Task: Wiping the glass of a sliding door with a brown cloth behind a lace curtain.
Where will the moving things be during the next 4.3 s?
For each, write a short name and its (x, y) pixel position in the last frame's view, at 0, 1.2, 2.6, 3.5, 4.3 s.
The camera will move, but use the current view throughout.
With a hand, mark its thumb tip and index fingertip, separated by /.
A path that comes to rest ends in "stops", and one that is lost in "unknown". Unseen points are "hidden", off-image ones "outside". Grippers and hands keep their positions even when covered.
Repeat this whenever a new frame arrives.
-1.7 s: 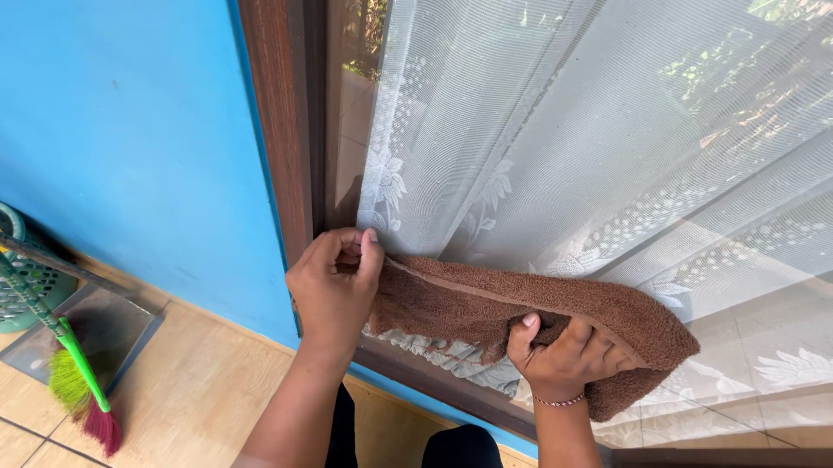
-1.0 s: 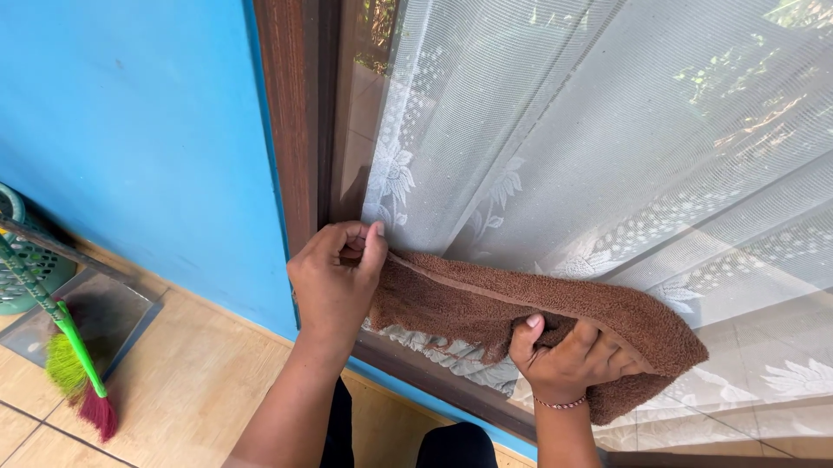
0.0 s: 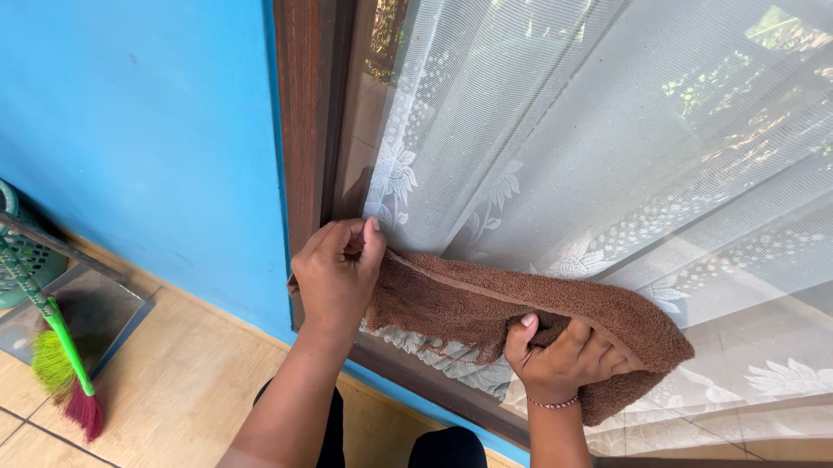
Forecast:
brown cloth: (518, 296) (516, 293) (519, 293) (513, 307) (527, 314)
left hand: (368, 223)/(367, 236) (384, 224)/(373, 235) (379, 224)/(371, 238) (492, 334)/(482, 276) (528, 362)/(519, 299)
right hand: (536, 318)/(580, 314) (536, 315)/(583, 301) (533, 315)/(573, 314) (540, 329)/(603, 313) (527, 334)/(561, 316)

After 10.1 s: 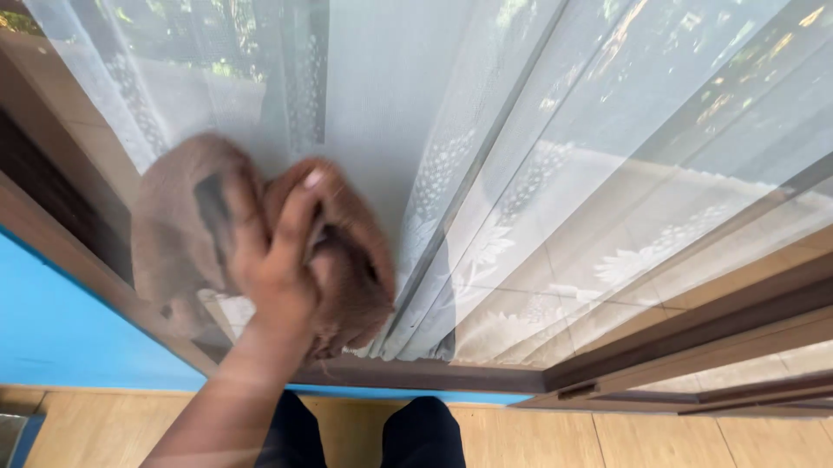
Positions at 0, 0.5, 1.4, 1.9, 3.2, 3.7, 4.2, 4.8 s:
brown cloth: (267, 234) (423, 281) (442, 321) (526, 129) (517, 260) (507, 263) (464, 347) (358, 375)
left hand: (327, 228)/(329, 178) (486, 296)/(511, 273) (458, 337)/(484, 297) unknown

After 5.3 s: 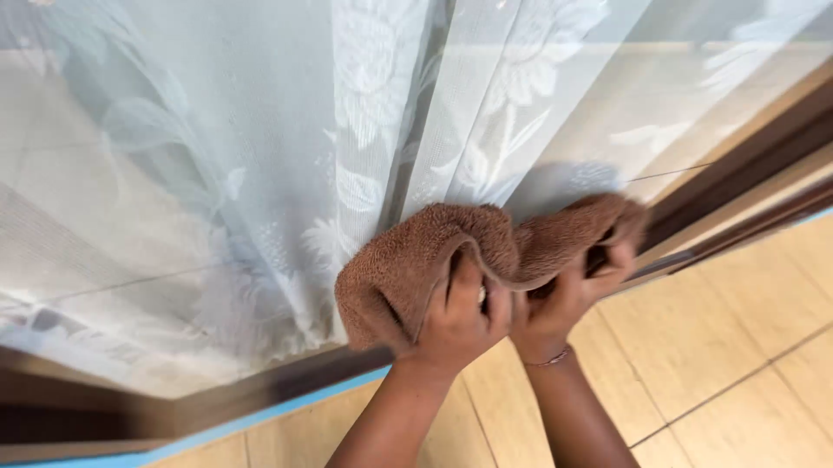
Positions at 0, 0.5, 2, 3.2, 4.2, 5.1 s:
brown cloth: (484, 244) (431, 251) (368, 277) (396, 288) (368, 295) (348, 308)
left hand: (495, 280)/(481, 253) (434, 283)/(425, 280) (393, 294)/(340, 260) (416, 301)/(370, 274) (376, 309)/(310, 299) (341, 308)/(275, 295)
right hand: (520, 266)/(575, 228) (481, 250)/(500, 229) (413, 307)/(441, 281) (458, 288)/(457, 267) (434, 306)/(446, 286) (427, 326)/(429, 274)

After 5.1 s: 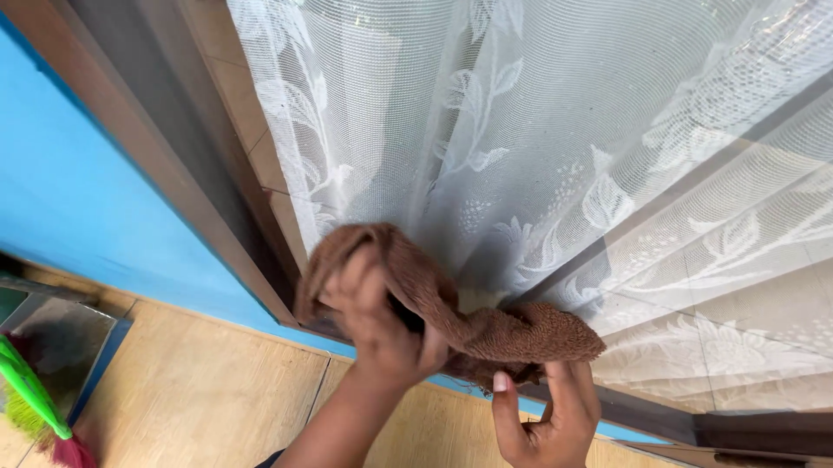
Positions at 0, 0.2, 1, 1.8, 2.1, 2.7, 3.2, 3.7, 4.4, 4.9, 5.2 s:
brown cloth: (442, 312) (427, 296) (423, 304) (423, 304) (421, 305) (425, 305) (427, 309) (427, 307) (426, 308) (429, 306) (437, 309)
left hand: (436, 309)/(392, 263) (425, 282)/(356, 249) (413, 267)/(372, 224) (420, 266)/(368, 220) (417, 267)/(372, 226) (427, 267)/(363, 222) (423, 272)/(379, 233) (422, 272)/(375, 227) (426, 273)/(366, 226) (432, 279)/(400, 238) (441, 283)/(411, 239)
right hand: (504, 377)/(534, 328) (487, 378)/(516, 330) (482, 373)/(509, 326) (483, 375)/(514, 330) (483, 374)/(512, 333) (485, 375)/(514, 336) (488, 375)/(515, 338) (486, 376)/(518, 334) stops

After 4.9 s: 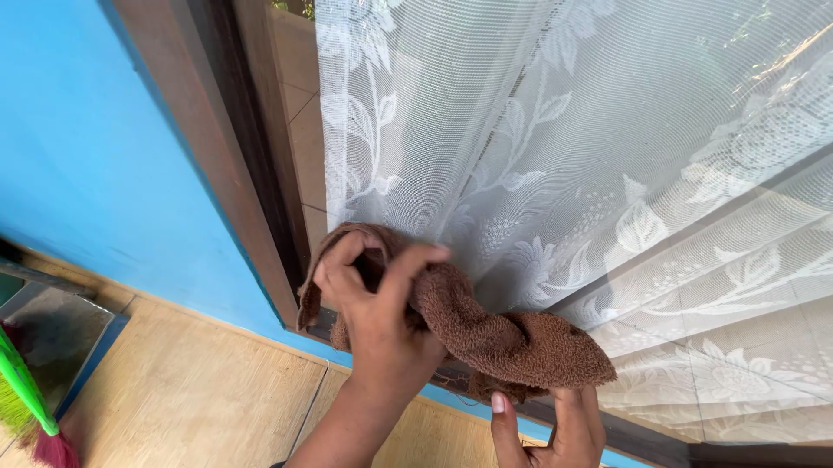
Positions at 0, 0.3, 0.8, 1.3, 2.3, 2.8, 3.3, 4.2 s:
left hand: (462, 292)/(436, 250) (469, 296)/(445, 252) (456, 287)/(426, 241) (467, 295)/(448, 259) (467, 294)/(442, 252) (464, 291)/(438, 246) (435, 282)/(387, 214) (440, 279)/(381, 214)

